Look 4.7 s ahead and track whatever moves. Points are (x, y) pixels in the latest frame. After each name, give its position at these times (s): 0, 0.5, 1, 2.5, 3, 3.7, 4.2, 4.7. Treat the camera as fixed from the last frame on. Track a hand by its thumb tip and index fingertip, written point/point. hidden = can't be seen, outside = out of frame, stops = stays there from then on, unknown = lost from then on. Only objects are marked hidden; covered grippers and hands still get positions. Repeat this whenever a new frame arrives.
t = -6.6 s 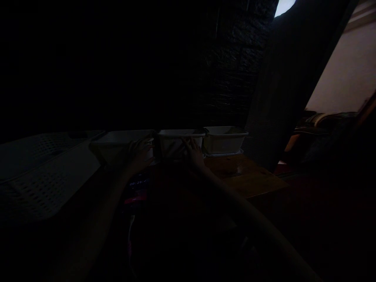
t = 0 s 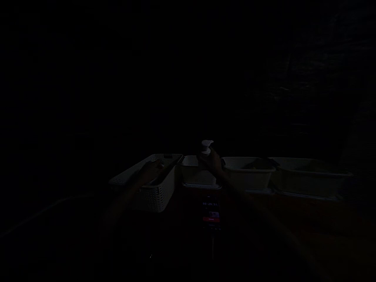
clear spray bottle with white nozzle: (205, 157) (237, 176) (252, 179) (251, 181) (243, 192) (237, 190) stops
left hand: (164, 168)/(165, 163) (186, 157)/(184, 160) unknown
right hand: (200, 157)/(205, 149) (235, 173)/(233, 167) (256, 170)/(248, 169) (259, 170)/(252, 169) (241, 186)/(248, 188) (241, 186)/(236, 182) (239, 190)/(233, 187) (238, 191)/(231, 186)

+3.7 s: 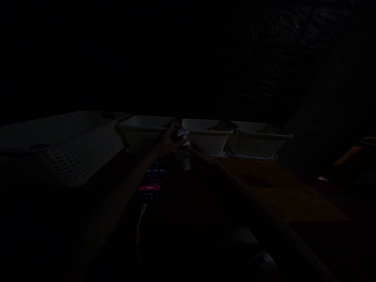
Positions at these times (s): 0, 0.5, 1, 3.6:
right hand: (188, 147)/(184, 144) (184, 152)/(179, 149) stops

